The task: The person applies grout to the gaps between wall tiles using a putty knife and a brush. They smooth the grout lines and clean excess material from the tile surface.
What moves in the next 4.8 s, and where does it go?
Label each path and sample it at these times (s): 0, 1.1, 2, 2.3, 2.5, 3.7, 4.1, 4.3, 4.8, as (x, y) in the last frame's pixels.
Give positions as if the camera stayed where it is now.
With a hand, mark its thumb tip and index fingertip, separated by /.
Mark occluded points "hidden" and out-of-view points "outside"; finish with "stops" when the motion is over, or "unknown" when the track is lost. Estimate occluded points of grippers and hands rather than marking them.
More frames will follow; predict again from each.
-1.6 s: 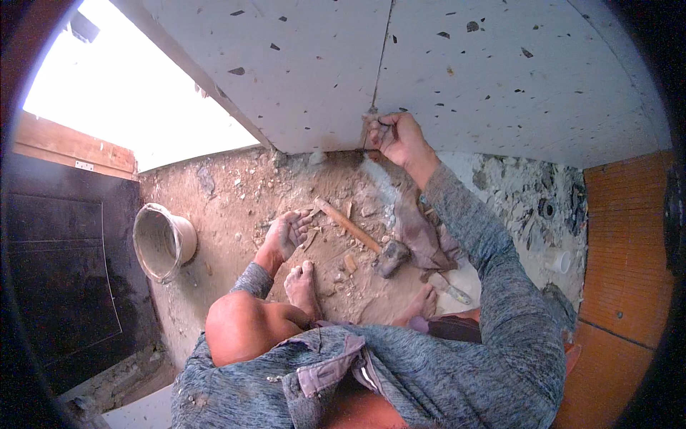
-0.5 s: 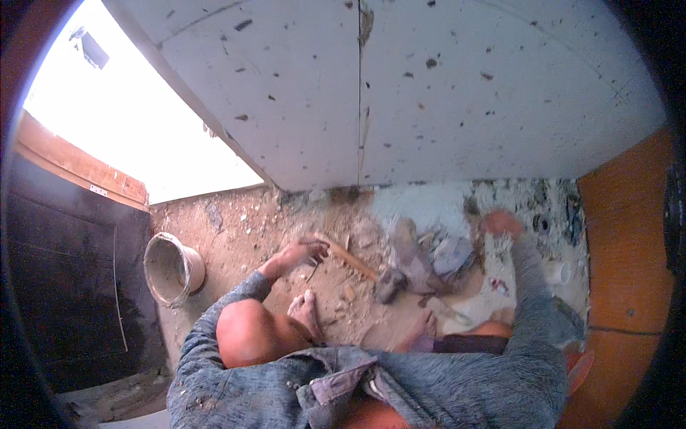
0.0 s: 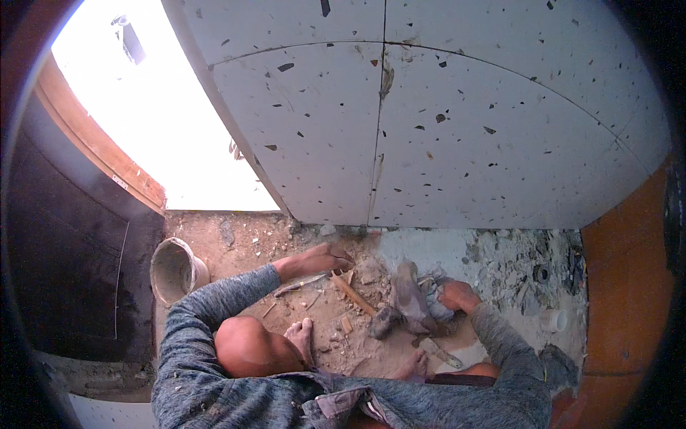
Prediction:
left hand: (349, 265)/(350, 264) (284, 100)/(244, 62) (241, 95)/(207, 70) (254, 97)/(223, 68) (257, 95)/(226, 65) (228, 65)/(221, 59) (228, 65)/(232, 54) (243, 71)/(246, 60) (352, 183)/(357, 160)
right hand: (438, 298)/(445, 295) (402, 132)/(398, 105) (400, 90)/(397, 44) (413, 115)/(396, 75) (413, 122)/(398, 85) (370, 208)/(379, 204) (371, 256)/(367, 249) (407, 268)/(400, 258) (434, 314)/(442, 307)

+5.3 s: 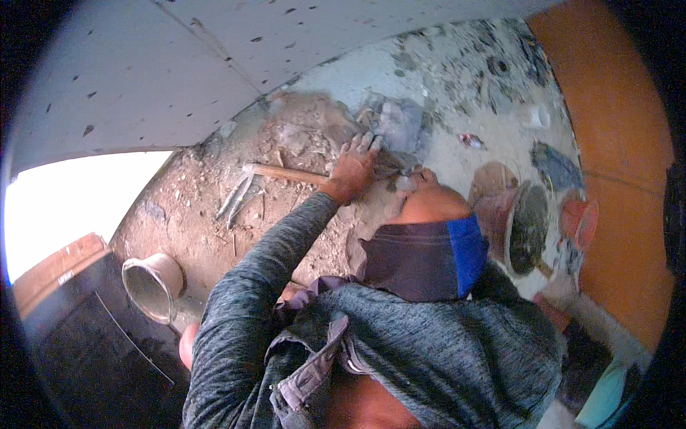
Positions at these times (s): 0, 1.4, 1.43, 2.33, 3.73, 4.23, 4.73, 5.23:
metal putty knife: hidden (310, 137) (291, 145) (151, 176) (131, 160) (67, 185) hidden hidden
left hand: (372, 160)/(374, 140) (147, 158)/(175, 95) (95, 186)/(116, 115) unknown
right hand: (395, 197)/(402, 188) (301, 140)/(298, 131) (282, 147)/(280, 136) (152, 188)/(158, 173) (146, 180)/(135, 159) (76, 213)/(68, 170) unknown

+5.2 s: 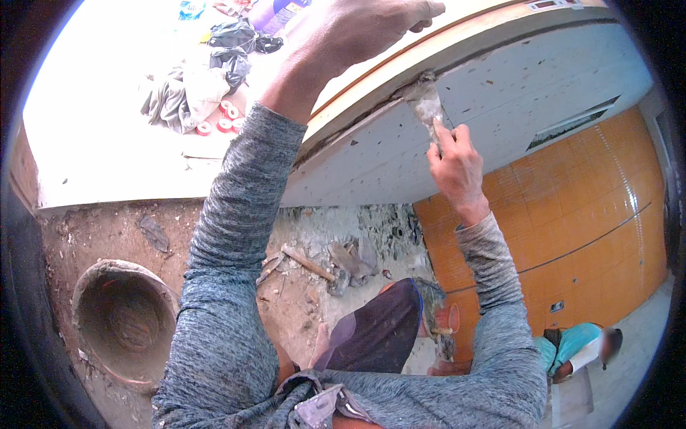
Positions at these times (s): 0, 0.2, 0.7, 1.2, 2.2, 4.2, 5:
metal putty knife: (431, 116) (432, 117) (438, 106) (411, 114) (439, 102) (294, 197) (308, 186)
left hand: (433, 7)/(426, 13) (430, 8)/(425, 13) (435, 7)/(429, 21) stops
right hand: (436, 147)/(436, 124) (442, 150)/(443, 132) (448, 136)/(450, 122) (423, 142)/(427, 127) (443, 131)/(445, 110) (304, 219)/(305, 204) (309, 207)/(315, 192)

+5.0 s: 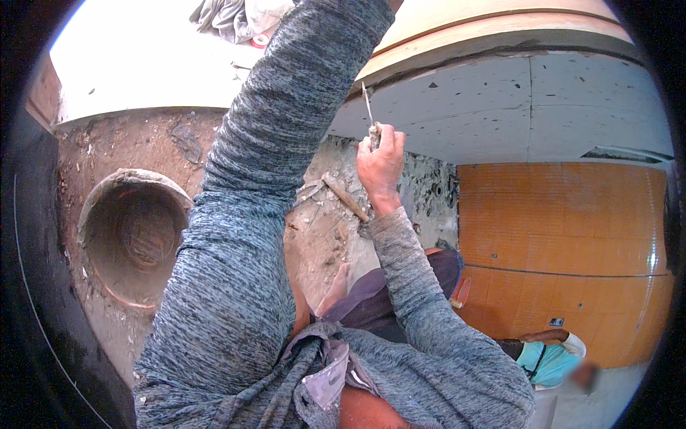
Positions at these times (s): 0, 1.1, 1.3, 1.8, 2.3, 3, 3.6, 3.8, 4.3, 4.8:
metal putty knife: (371, 118) (462, 95) (462, 93) (453, 90) (480, 88) (502, 86) (473, 78) (473, 91) stops
right hand: (368, 140)/(378, 126) (463, 120)/(471, 105) (463, 117)/(472, 95) (450, 120)/(452, 103) (479, 116)/(483, 94) (501, 114)/(514, 85) (471, 111)/(478, 80) (475, 123)/(478, 91) (466, 116)/(470, 94) (472, 111)/(468, 102)

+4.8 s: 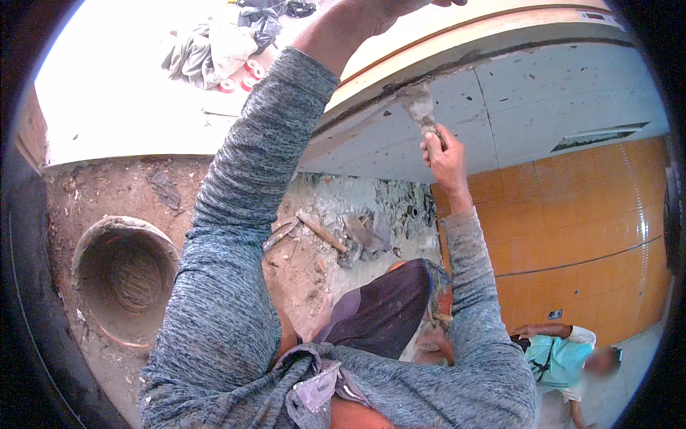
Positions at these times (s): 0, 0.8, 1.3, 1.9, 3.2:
metal putty knife: (423, 116) (424, 112) (414, 118) (438, 96) (490, 105)
left hand: outside outside/(472, 7) outside outside outside
right hand: (429, 135)/(425, 126) (433, 136)/(438, 111) (425, 142)/(431, 116) (446, 126)/(451, 105) (489, 104)/(489, 84)

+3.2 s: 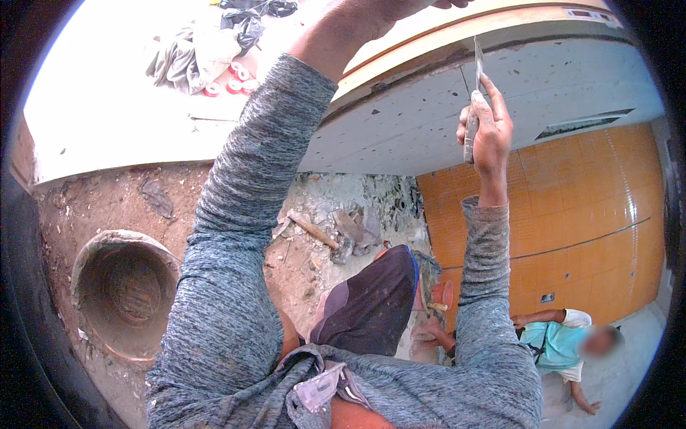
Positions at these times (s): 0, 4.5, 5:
metal putty knife: (476, 99) (260, 211) (273, 195)
right hand: (476, 98)/(475, 78) (281, 225)/(269, 213) (278, 192)/(269, 196)

